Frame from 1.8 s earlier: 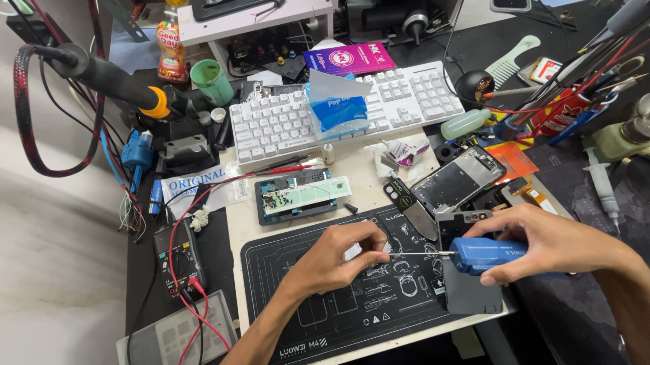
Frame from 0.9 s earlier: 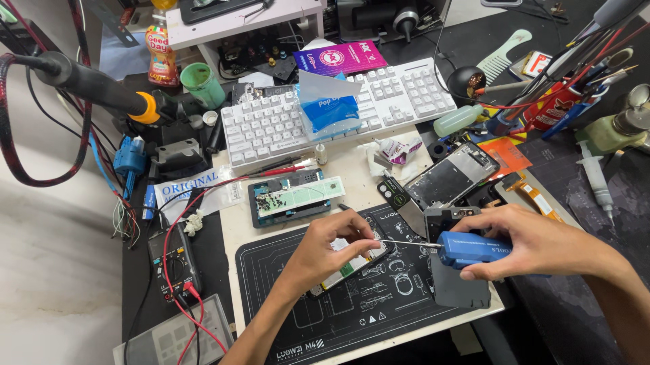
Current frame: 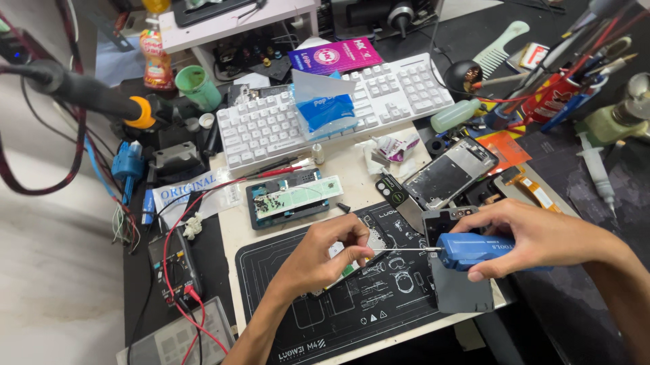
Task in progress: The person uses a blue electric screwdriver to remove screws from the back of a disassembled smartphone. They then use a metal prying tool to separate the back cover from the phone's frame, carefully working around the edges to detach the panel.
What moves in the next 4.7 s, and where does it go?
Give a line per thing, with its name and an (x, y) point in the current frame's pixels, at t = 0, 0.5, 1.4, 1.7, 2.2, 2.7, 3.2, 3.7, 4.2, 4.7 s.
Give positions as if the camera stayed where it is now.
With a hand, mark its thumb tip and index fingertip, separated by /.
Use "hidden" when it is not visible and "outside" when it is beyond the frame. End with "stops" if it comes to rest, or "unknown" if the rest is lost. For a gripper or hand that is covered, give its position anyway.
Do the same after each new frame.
blue electric screwdriver: (477, 250) (517, 219) (598, 160) (579, 171) (487, 209) (448, 225) (431, 213) (436, 217) (437, 214) (444, 205)
gray phone back cover: (460, 271) (489, 242) (533, 175) (519, 180) (434, 220) (347, 206) (328, 201) stops
left hand: (371, 254)/(362, 250) (328, 229)/(323, 234) (452, 212)/(468, 201) (458, 209)/(463, 202) (406, 183)/(425, 202) (350, 211)/(360, 196) (329, 200)/(332, 185) (334, 204)/(336, 184) stops
right hand: (470, 281)/(447, 241) (512, 250)/(490, 210) (581, 170)/(557, 144) (558, 186)/(546, 154) (476, 219)/(451, 191) (433, 243)/(418, 210) (415, 235)/(410, 200) (422, 239)/(412, 196) (420, 235)/(415, 190) (433, 227)/(428, 185)

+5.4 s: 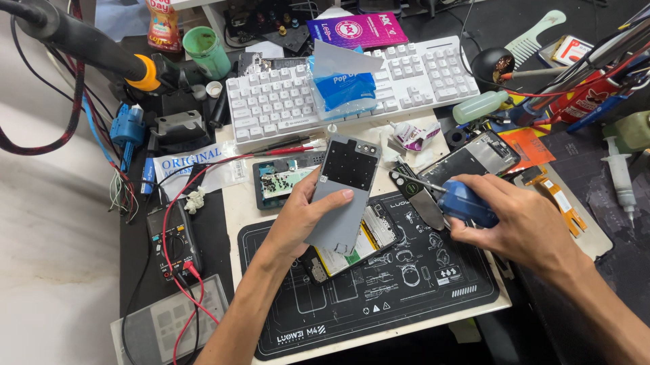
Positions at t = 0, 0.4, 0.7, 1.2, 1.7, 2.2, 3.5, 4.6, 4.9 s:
blue electric screwdriver: (467, 204) (466, 206) (466, 207) (467, 210) (464, 212) (466, 211) (468, 210) (462, 233) (446, 255)
gray phone back cover: (343, 194) (342, 195) (342, 195) (343, 196) (343, 197) (343, 198) (347, 200) (361, 211) (400, 255)
left hand: (348, 194)/(352, 172) (348, 195)/(352, 173) (347, 195)/(351, 173) (347, 196)/(352, 177) (348, 196)/(352, 174) (347, 197)/(352, 176) (351, 201)/(356, 178) (367, 216)/(366, 175) (401, 256)/(397, 198)
right hand: (450, 225)/(456, 182) (451, 225)/(454, 184) (452, 227)/(455, 185) (446, 230)/(454, 190) (450, 234)/(451, 192) (449, 231)/(452, 189) (452, 230)/(455, 188) (454, 250)/(431, 215) (430, 265)/(408, 237)

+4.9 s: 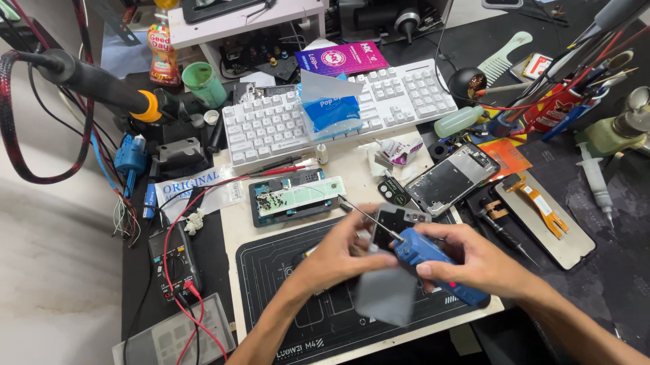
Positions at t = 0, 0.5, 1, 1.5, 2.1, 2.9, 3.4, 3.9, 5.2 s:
blue electric screwdriver: (435, 264) (461, 258) (475, 257) (489, 253) (496, 258) (560, 213) (530, 235) (493, 249) (482, 251)
gray phone back cover: (391, 266) (433, 274) (452, 275) (471, 273) (482, 280) (526, 225) (502, 252) (471, 267) (458, 268)
left hand: (391, 266)/(386, 211) (375, 245)/(372, 237) (372, 243)/(367, 238) (384, 254)/(375, 247) (390, 269)/(381, 263) (382, 233)/(383, 225) (428, 225)/(419, 215) (401, 251)/(391, 240) (379, 241)/(376, 240)
right hand: (419, 273)/(398, 248) (439, 269)/(430, 240) (456, 273)/(447, 240) (479, 275)/(461, 245) (486, 282)/(465, 257) (540, 229)/(529, 204) (520, 256)/(501, 223) (480, 269)/(462, 232) (470, 266)/(454, 235)

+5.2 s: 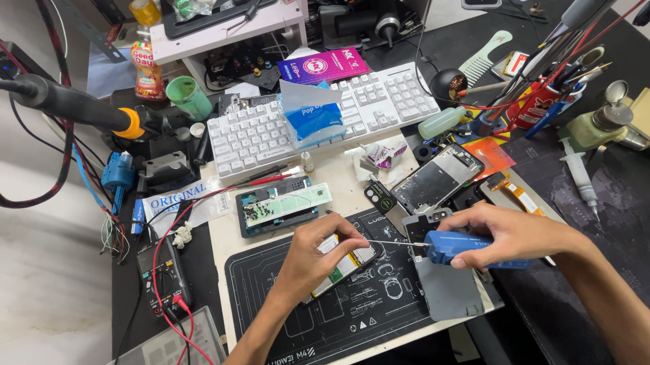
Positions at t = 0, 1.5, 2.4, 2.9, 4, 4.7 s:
blue electric screwdriver: (467, 249) (435, 249) (362, 281) (346, 286) (332, 308) (333, 307)
gray phone back cover: (445, 268) (404, 261) (390, 258) (372, 261) stops
small metal razor blade: (369, 167) (369, 167) (369, 167) (369, 167) (369, 167) (337, 191)
left hand: (363, 245)/(360, 244) (341, 218)/(331, 194) (363, 245)/(374, 232) (360, 249)/(372, 242) (354, 237)/(359, 266) (356, 240)/(360, 267)
right hand: (455, 265)/(440, 234) (419, 263)/(404, 246) (402, 275)/(391, 239) (440, 207)/(429, 182) (357, 179)/(365, 167) (350, 192)/(352, 177)

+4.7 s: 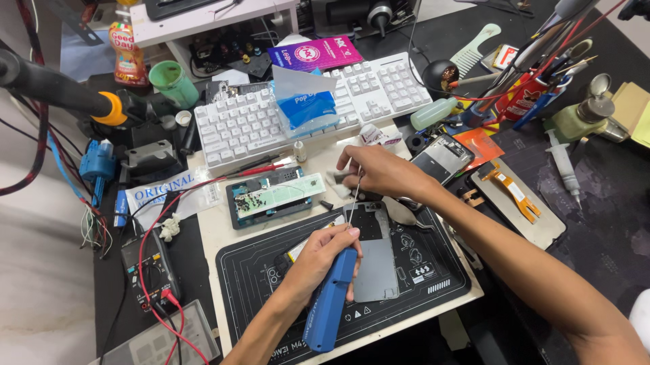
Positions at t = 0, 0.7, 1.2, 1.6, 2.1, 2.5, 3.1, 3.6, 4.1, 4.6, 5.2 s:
blue electric screwdriver: (331, 297) (331, 298) (331, 297) (333, 301) (368, 330) (395, 350) (400, 345) (399, 343) (379, 351) (374, 295) (423, 231)
small metal razor blade: (342, 176) (328, 173) (339, 163) (373, 154) (434, 200) (439, 235) (417, 250) (415, 250) (415, 235) hidden hidden
left hand: (354, 230)/(357, 257) (355, 231)/(358, 258) (355, 232)/(359, 258) (356, 230)/(362, 260) (388, 257)/(397, 292) (409, 283)/(425, 314) (409, 283)/(427, 312) (410, 286)/(425, 317) (388, 292)/(405, 325) (359, 225)/(380, 243) (352, 204)/(359, 202)
right hand: (346, 183)/(347, 168) (337, 179)/(336, 167) (342, 167)/(333, 152) (380, 162)/(373, 150) (451, 214)/(444, 202) (454, 251)/(447, 235) (434, 266)/(428, 255) (438, 274)/(422, 253) (432, 252)/(427, 240) (394, 252)/(382, 221) (403, 263)/(392, 210)

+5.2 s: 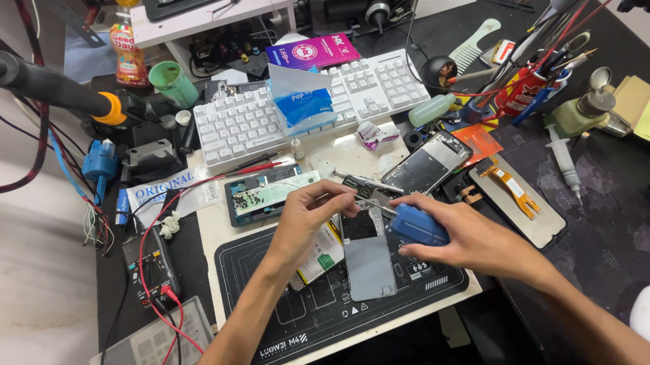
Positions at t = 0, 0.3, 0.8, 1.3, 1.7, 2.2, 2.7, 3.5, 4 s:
blue electric screwdriver: (418, 225) (427, 225) (435, 225) (441, 222) (447, 202) (498, 156) (463, 188) (442, 203) (448, 203)
left hand: (348, 199)/(355, 196) (349, 206)/(349, 205) (348, 208)/(346, 209) (355, 224)/(347, 223) (363, 227)/(356, 226) (348, 219)/(343, 223) (363, 221)/(361, 198) (366, 223)/(361, 218) (368, 230)/(361, 228)
right hand: (398, 256)/(388, 204) (412, 257)/(399, 200) (421, 256)/(408, 201) (436, 246)/(426, 206) (444, 216)/(444, 184) (480, 174)/(497, 150) (461, 202)/(466, 173) (440, 217)/(440, 182) (450, 211)/(444, 181)

